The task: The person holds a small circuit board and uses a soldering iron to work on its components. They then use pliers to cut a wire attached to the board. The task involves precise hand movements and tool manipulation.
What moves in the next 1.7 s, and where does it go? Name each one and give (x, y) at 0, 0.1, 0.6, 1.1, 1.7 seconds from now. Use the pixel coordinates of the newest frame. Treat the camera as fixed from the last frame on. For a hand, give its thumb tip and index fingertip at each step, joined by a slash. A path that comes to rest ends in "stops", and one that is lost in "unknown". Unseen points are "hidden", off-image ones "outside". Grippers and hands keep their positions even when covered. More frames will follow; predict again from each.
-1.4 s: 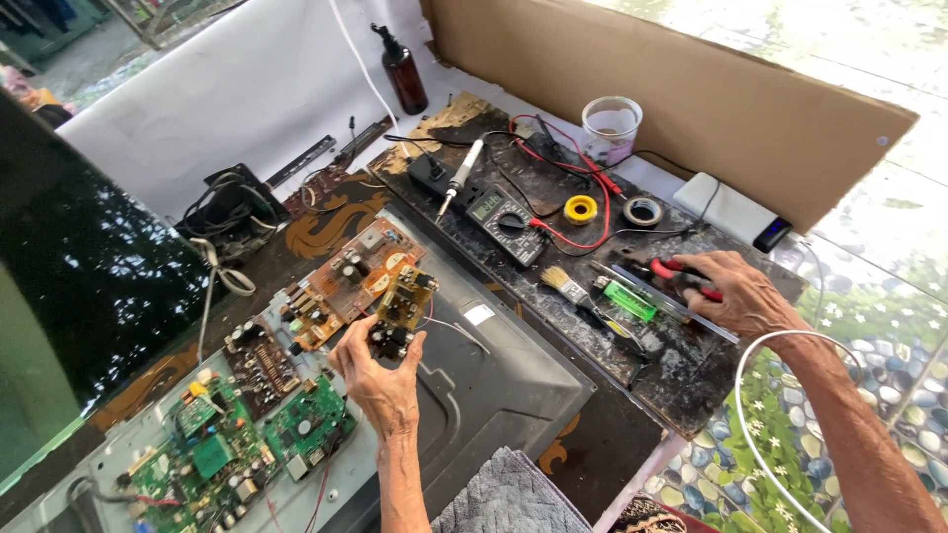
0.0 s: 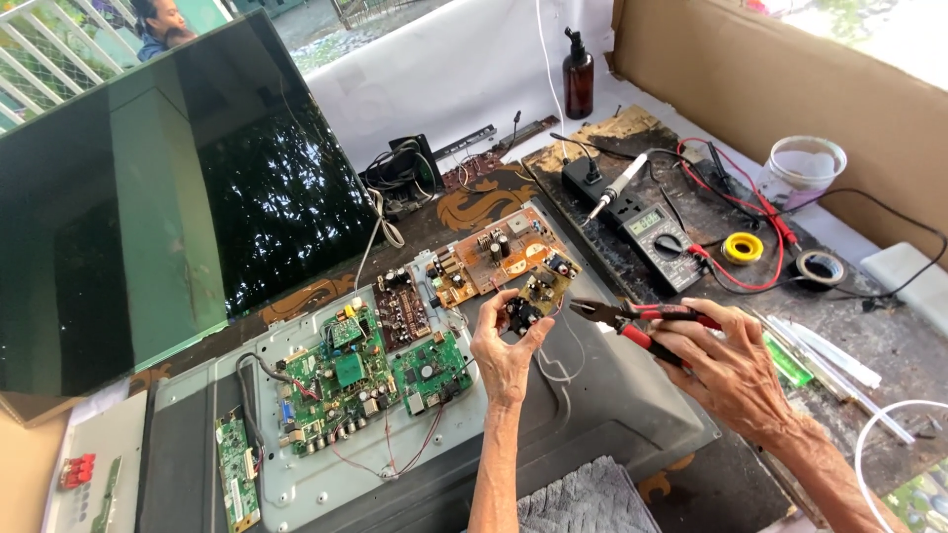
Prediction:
right hand: (663, 363)/(652, 332) (681, 362)/(662, 330) (659, 343)/(647, 322) stops

